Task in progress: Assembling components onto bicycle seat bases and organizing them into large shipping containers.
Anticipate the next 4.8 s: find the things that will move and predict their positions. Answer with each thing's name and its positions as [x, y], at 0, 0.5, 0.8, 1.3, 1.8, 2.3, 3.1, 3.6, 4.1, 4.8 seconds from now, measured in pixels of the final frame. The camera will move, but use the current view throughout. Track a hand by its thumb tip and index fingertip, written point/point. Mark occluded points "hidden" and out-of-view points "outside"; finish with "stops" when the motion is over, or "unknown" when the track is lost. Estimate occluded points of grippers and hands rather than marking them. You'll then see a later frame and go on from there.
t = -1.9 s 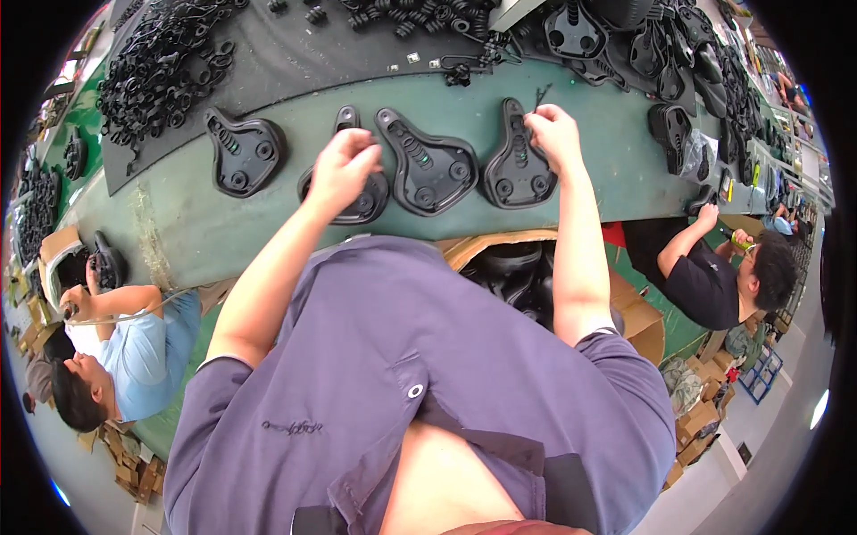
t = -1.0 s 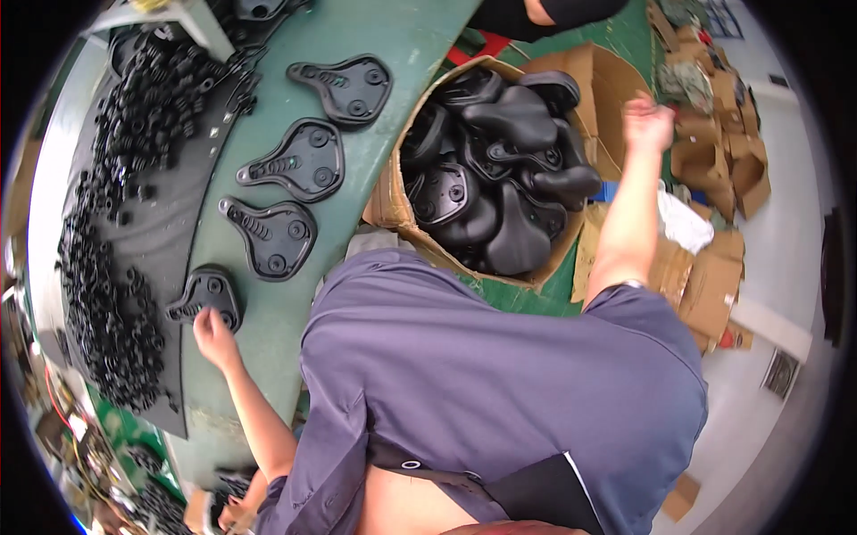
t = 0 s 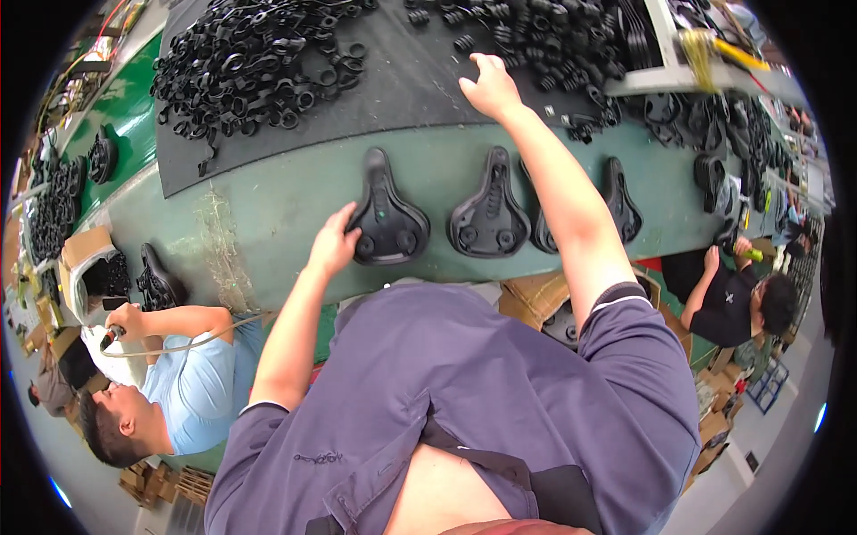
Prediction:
black coil spring: hidden [451, 32] [393, 178] [377, 226] [376, 231] [378, 241] stops
black coil spring: hidden [482, 29] [422, 191] [416, 221] [418, 217] [421, 232] stops
black double-ring bracket: hidden hidden hidden hidden hidden [299, 108] [319, 185] [336, 181] [405, 236] [398, 235]
black wire seat rail with clamp: hidden hidden hidden hidden hidden outside [324, 43] [425, 175] [474, 216] [414, 189]
left hand: [355, 232]/[350, 203] [369, 214]/[358, 193] [389, 183]/[385, 155] [385, 234]/[379, 220] [385, 247]/[384, 234] [312, 118]/[286, 112] [317, 211]/[325, 202] [309, 191]/[312, 175] [382, 251]/[384, 226] [384, 251]/[378, 230]
right hand: [460, 81]/[475, 54] [446, 34]/[462, 26] [399, 177]/[393, 164] [415, 246]/[404, 230] [407, 223]/[404, 200] [328, 12]/outside [345, 53]/[356, 52] [471, 190]/[483, 188] [475, 223]/[489, 186] [398, 153]/[401, 168]

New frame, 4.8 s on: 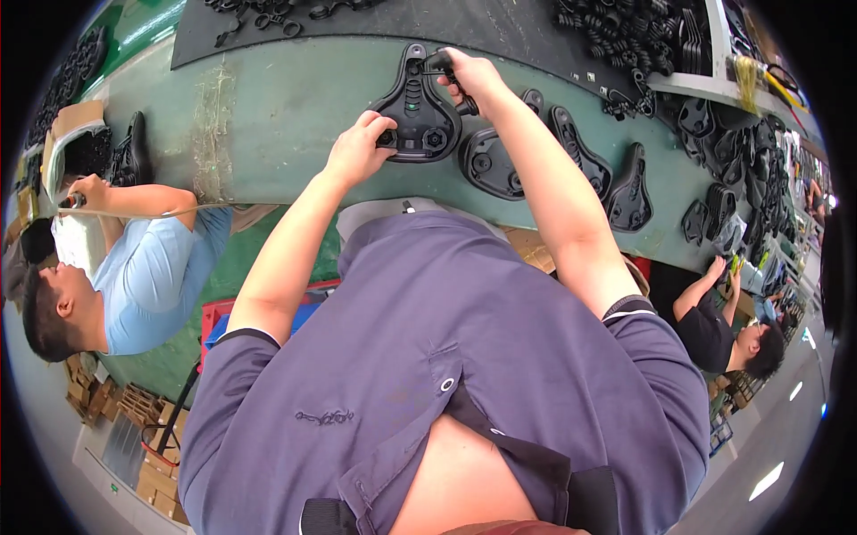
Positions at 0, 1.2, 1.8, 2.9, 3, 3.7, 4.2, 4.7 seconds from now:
black bicycle seat base: [418, 118] [398, 117] [141, 153] stops
black bicycle seat base: [495, 160] [503, 150] [412, 118] [420, 116] stops
black coil spring: [435, 139] [421, 126] hidden hidden hidden hidden hidden hidden
black double-ring bracket: hidden hidden hidden hidden hidden [287, 31] [330, 106] [340, 103]
black wire seat rail with clamp: [449, 80] [396, 100] [215, 90] [215, 90] [215, 90] hidden hidden hidden
black wire seat rail with clamp: hidden hidden hidden hidden hidden outside outside [505, 137]
left hand: [389, 153]/[389, 128] [368, 121]/[363, 121] [379, 102]/[364, 90] [386, 151]/[391, 142] [390, 152]/[395, 142] [305, 27]/[275, 37] [331, 126]/[336, 124] [306, 109]/[315, 91]
right hand: [438, 51]/[435, 69] [525, 152]/[545, 148] outside [440, 155]/[430, 134] [439, 157]/[433, 141] outside [495, 12]/[484, 12] [535, 111]/[546, 99]

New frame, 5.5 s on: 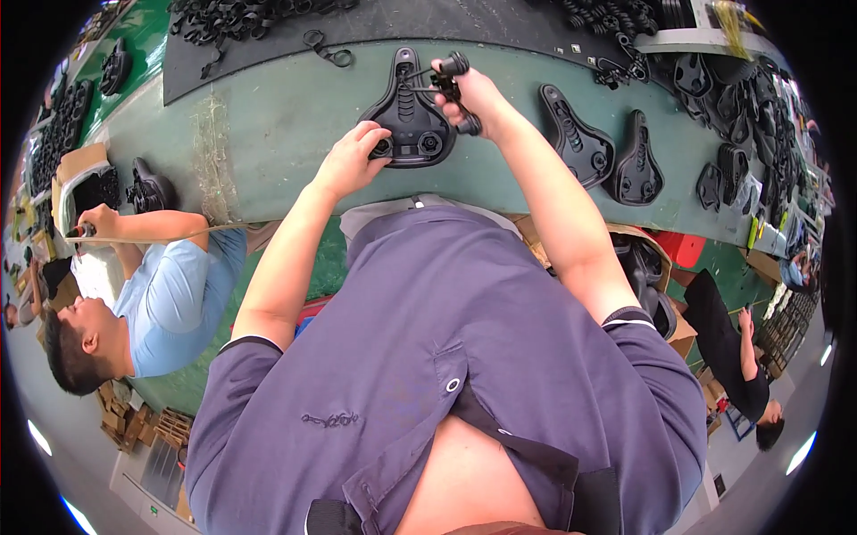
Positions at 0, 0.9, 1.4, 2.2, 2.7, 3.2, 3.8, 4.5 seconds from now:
black bicycle seat base: [408, 120] [408, 120] [400, 108] [346, 151] [232, 138] stops
black bicycle seat base: [578, 142] [578, 142] [578, 142] [571, 149] [410, 122] [409, 124] [421, 106] [421, 106]
black bicycle seat base: [636, 166] [636, 166] [636, 166] [636, 166] [507, 128] [553, 110] stops
black coil spring: hidden hidden hidden hidden hidden hidden [424, 101] [433, 134]
black wire seat rail with clamp: [449, 88] [406, 112] [395, 92] [338, 144] [218, 139] stops
left hand: [384, 162]/[387, 134] [390, 156]/[393, 127] [396, 99]/[375, 91] [320, 173]/[323, 166] [363, 120]/[354, 114] [379, 122]/[366, 111] [406, 114]/[420, 87] [398, 144]/[401, 125]
right hand: [436, 67]/[434, 88] [398, 94]/[414, 75] [390, 110]/[415, 72] [602, 154]/[630, 159] [472, 152]/[470, 149] [521, 7]/[555, 5] [405, 118]/[408, 107] [425, 143]/[415, 115]

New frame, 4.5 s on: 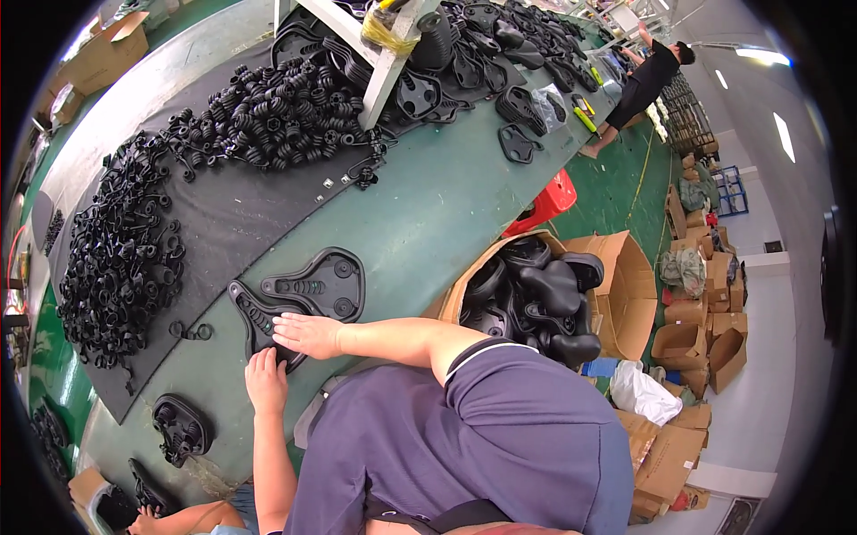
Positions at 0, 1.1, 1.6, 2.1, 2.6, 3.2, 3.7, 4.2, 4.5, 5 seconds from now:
black double-ring bracket: [190, 332] [190, 329] [210, 331] [220, 331] [221, 352] [282, 343] [290, 343] [285, 348] hidden hidden
black wire seat rail with clamp: hidden hidden hidden [227, 164] [296, 191] [333, 308] [333, 311] [324, 324] [304, 346] [303, 342]
left hand: [281, 364]/[272, 350] [200, 324]/[187, 339] [203, 357]/[191, 349] [218, 358]/[208, 343] [234, 369]/[220, 365] [278, 366]/[267, 349] [280, 366]/[274, 346] [281, 371]/[263, 347] [324, 363]/[300, 358] [332, 359]/[306, 355]
right hand: [296, 348]/[273, 336] [334, 216]/[334, 207] [262, 156]/[264, 162] [248, 150]/[248, 159] [310, 172]/[318, 179] [330, 301]/[328, 275] [331, 315]/[334, 291] [303, 319]/[310, 320] [286, 338]/[288, 320] [281, 331]/[284, 318]

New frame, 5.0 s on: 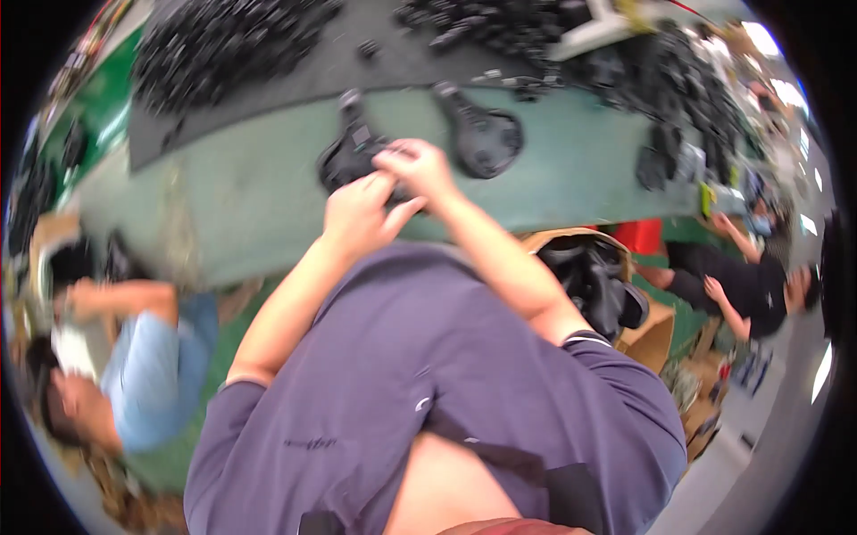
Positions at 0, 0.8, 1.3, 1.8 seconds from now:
black bicycle seat base: [354, 150] [354, 150] [351, 146] [351, 174]
black wire seat rail with clamp: [394, 181] [351, 160] [350, 142] [344, 161]
left hand: [415, 211]/[392, 192] [348, 196]/[345, 173] [350, 144]/[328, 137] [325, 179]/[318, 178]
right hand: [378, 159]/[384, 152] [339, 150]/[363, 130] [341, 160]/[360, 123] [487, 117]/[508, 105]

